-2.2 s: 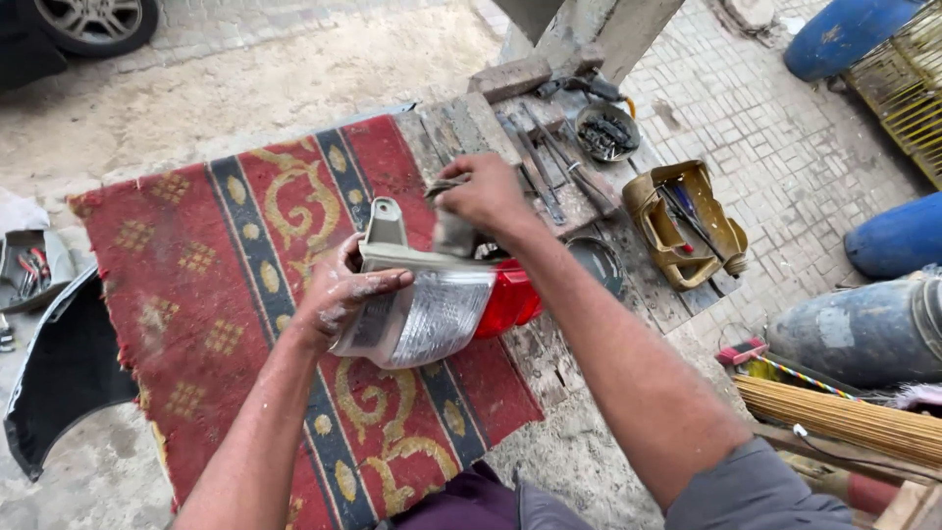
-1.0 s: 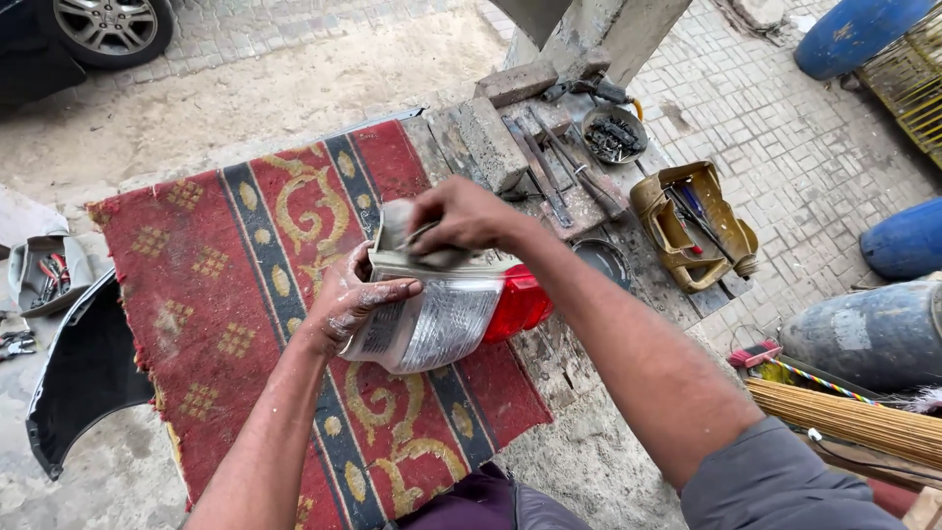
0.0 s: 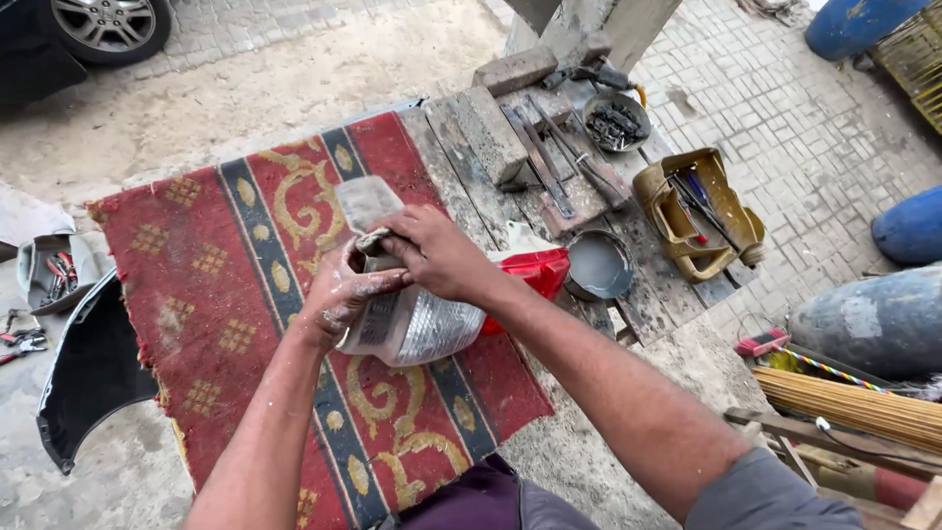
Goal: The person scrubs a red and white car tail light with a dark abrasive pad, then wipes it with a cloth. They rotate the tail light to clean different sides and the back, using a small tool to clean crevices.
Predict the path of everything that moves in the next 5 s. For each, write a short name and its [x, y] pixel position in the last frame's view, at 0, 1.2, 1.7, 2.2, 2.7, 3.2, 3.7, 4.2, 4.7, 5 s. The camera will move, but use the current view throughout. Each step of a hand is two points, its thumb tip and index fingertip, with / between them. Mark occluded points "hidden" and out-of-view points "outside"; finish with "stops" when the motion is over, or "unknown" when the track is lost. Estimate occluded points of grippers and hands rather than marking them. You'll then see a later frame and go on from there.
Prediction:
grey striped cloth rag: [372, 213] [393, 224] [382, 203] [374, 213] [378, 217] [392, 231] [385, 245] [384, 243] [443, 227] [458, 234]
left hand: [415, 276]/[395, 239] [420, 280]/[400, 243] [419, 274]/[398, 235] [422, 279]/[405, 236] [418, 282]/[400, 243] [417, 282]/[396, 242] [418, 285]/[397, 241] [418, 292]/[398, 250] [419, 302]/[394, 258] [418, 292]/[395, 253]
right hand: [387, 242]/[377, 234] [379, 242]/[375, 231] [388, 234]/[379, 205] [397, 241]/[384, 236] [407, 237]/[394, 224] [384, 238]/[377, 226] [379, 256]/[375, 237] [385, 250]/[379, 244] [445, 167]/[453, 159] [428, 206]/[434, 187]

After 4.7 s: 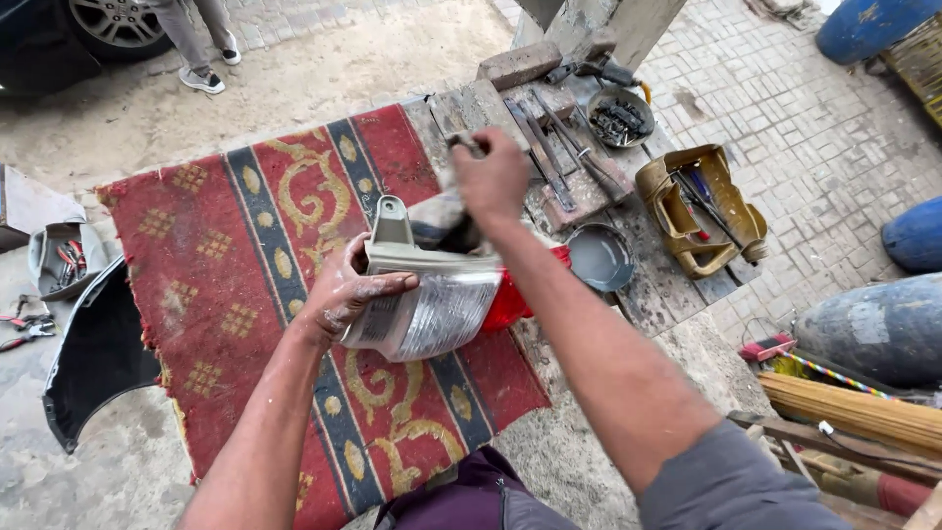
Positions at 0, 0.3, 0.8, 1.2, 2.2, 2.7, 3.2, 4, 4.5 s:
red and white car tail light: [449, 302] [442, 297] [447, 295] [450, 287] [463, 286] [466, 290] [460, 296] [435, 293] [418, 303]
grey striped cloth rag: [446, 215] [460, 221] [466, 226] [449, 214] [506, 216] [641, 203] [668, 331] [642, 281] [563, 239]
left hand: [419, 285]/[396, 242] [419, 275]/[397, 237] [416, 268]/[397, 235] [419, 269]/[397, 234] [421, 277]/[400, 238] [418, 269]/[400, 231] [410, 277]/[398, 238] [362, 273]/[369, 237] [358, 294]/[358, 238]
right hand: [449, 155]/[458, 148] [431, 191]/[437, 173] [481, 250]/[469, 242] [465, 253]/[454, 241] [560, 212]/[555, 198] [687, 178]/[670, 176] [661, 289]/[673, 294] [683, 242]/[678, 248] [565, 225]/[579, 221]

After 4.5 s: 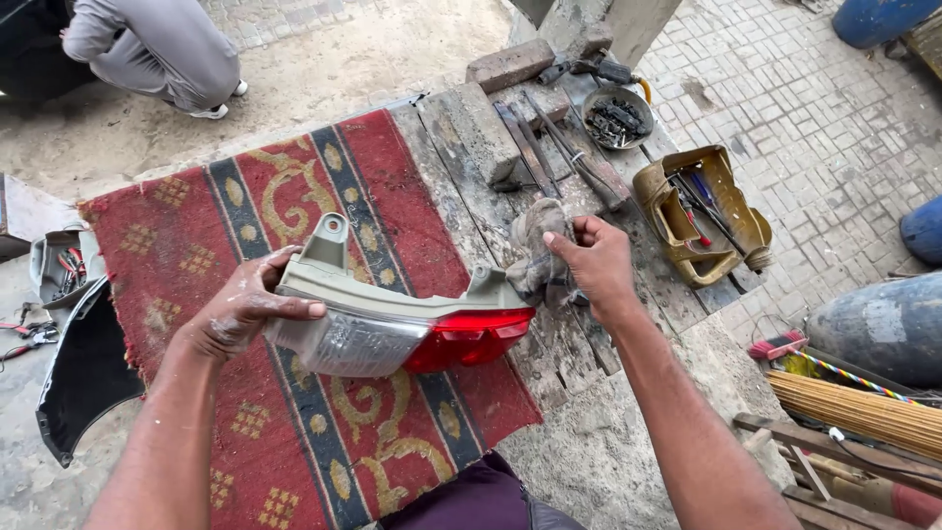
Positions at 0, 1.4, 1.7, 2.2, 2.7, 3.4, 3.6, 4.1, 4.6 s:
red and white car tail light: [390, 324] [376, 318] [374, 318] [374, 321] [359, 323] [367, 316] stops
grey striped cloth rag: [542, 253] [399, 249] [423, 248] [427, 253] [416, 255] [355, 185] [367, 227] [417, 260] [446, 238]
left hand: [324, 318]/[326, 258] [331, 289]/[329, 251] [331, 290]/[330, 252] [337, 297]/[332, 259] [330, 299]/[322, 267] [326, 301]/[327, 260] [329, 299]/[328, 260] [330, 292]/[332, 253] [326, 290]/[327, 252]
right hand: [543, 239]/[558, 234] [315, 251]/[303, 238] [340, 258]/[328, 254] [337, 257]/[326, 256] [313, 263]/[309, 250] [355, 183]/[345, 175] [362, 172]/[355, 163] [332, 246]/[316, 242] [345, 238]/[344, 230]

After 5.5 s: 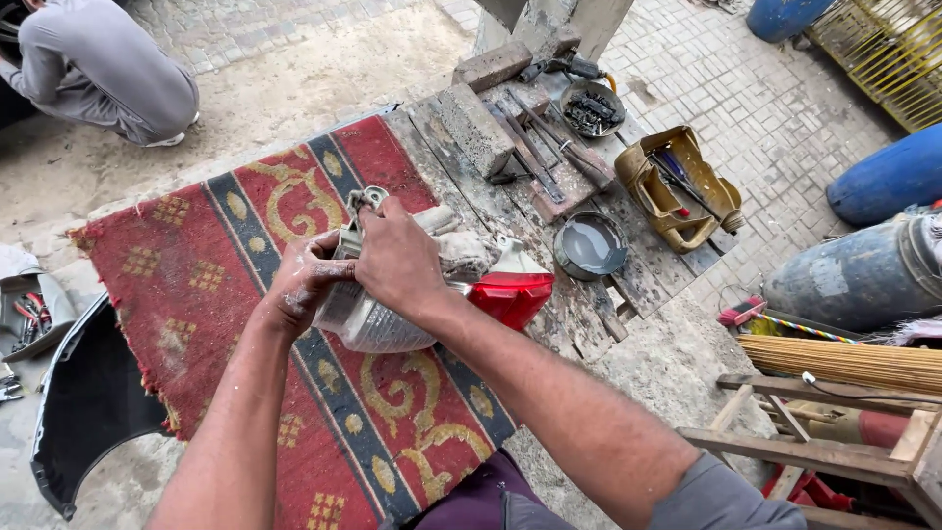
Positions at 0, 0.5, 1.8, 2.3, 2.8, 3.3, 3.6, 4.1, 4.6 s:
red and white car tail light: [417, 306] [425, 300] [423, 301] [420, 300] [432, 297] stops
grey striped cloth rag: [453, 247] [367, 222] [448, 248] [471, 254] [642, 287] [508, 242] [523, 257] [499, 251] [513, 246]
left hand: [379, 272]/[374, 245] [385, 279]/[378, 246] [393, 286]/[382, 253] [386, 290]/[376, 255] [389, 287]/[379, 247] [382, 243]/[363, 253] [395, 248]/[372, 257] [391, 244]/[368, 254] [386, 240]/[363, 256]
right hand: [372, 239]/[356, 225] [380, 232]/[357, 227] [380, 255]/[358, 232] [427, 280]/[402, 259] [626, 262]/[608, 256] [467, 264]/[450, 244] [485, 272]/[472, 273] [501, 274]/[482, 268] [480, 270]/[464, 270]

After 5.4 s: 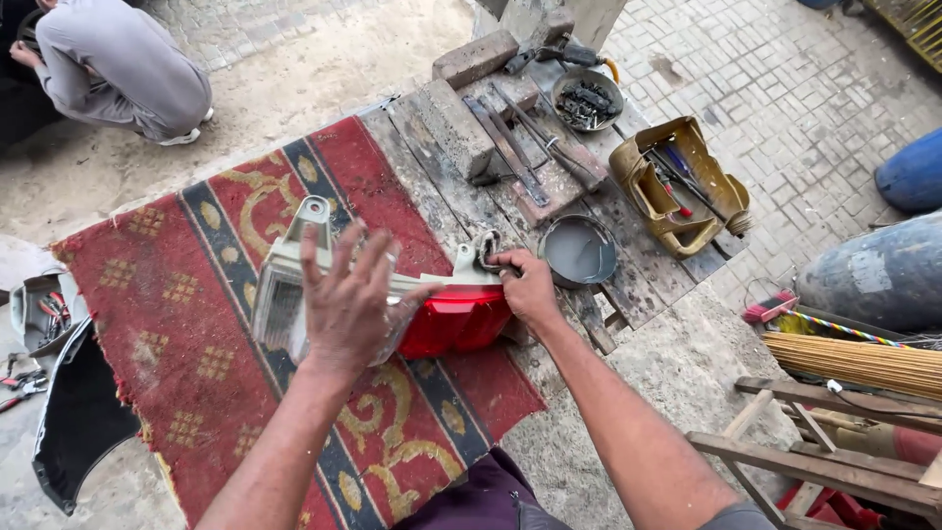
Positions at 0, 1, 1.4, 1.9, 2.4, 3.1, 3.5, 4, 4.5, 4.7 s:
grey striped cloth rag: [493, 259] [500, 243] [476, 250] [501, 262] [481, 261] [520, 255] [518, 262] [508, 258] [492, 248] [500, 250]
left hand: [437, 286]/[392, 251] [454, 305]/[395, 273] [455, 313]/[391, 281] [446, 319]/[390, 290] [456, 319]/[389, 288] [454, 321]/[390, 285] [455, 323]/[389, 288] [445, 314]/[389, 281] [454, 316]/[390, 283] [458, 316]/[390, 281]
right hand: [503, 274]/[488, 263] [490, 266]/[475, 266] [492, 263]/[482, 257] [495, 273]/[490, 254] [499, 267]/[487, 262] [493, 281]/[473, 277] [512, 281]/[496, 265] [465, 265]/[453, 246] [487, 267]/[492, 258] [495, 260]/[502, 250]

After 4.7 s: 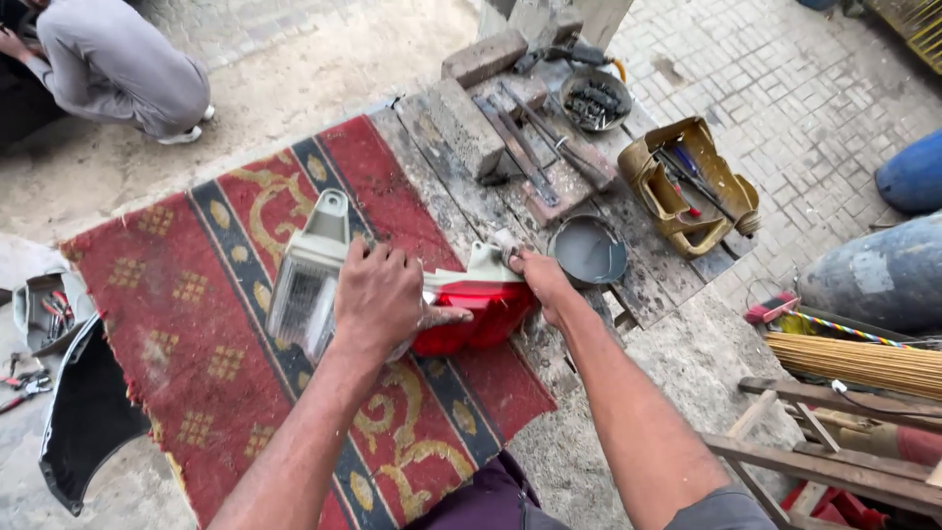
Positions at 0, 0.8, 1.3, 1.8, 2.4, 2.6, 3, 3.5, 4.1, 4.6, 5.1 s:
grey striped cloth rag: [511, 250] [520, 256] [512, 255] [498, 264] [519, 263] [516, 271] [501, 255] [490, 253] [534, 251] [546, 212] [494, 259]
left hand: [474, 316]/[405, 281] [470, 321]/[405, 285] [469, 324]/[404, 291] [467, 323]/[405, 291] [468, 321]/[404, 289] [431, 291]/[409, 287] [460, 310]/[414, 216] [466, 322]/[417, 217] [437, 324]/[423, 224] [465, 327]/[408, 284] [469, 319]/[410, 278]
right hand: [507, 260]/[512, 250] [494, 285]/[493, 278] [493, 279]/[490, 281] [501, 272]/[497, 268] [519, 273]/[517, 281] [450, 276]/[448, 280] [481, 278]/[477, 278] [475, 280]/[472, 276] [546, 247]/[531, 260] [584, 198]/[573, 194] [500, 265]/[500, 265]

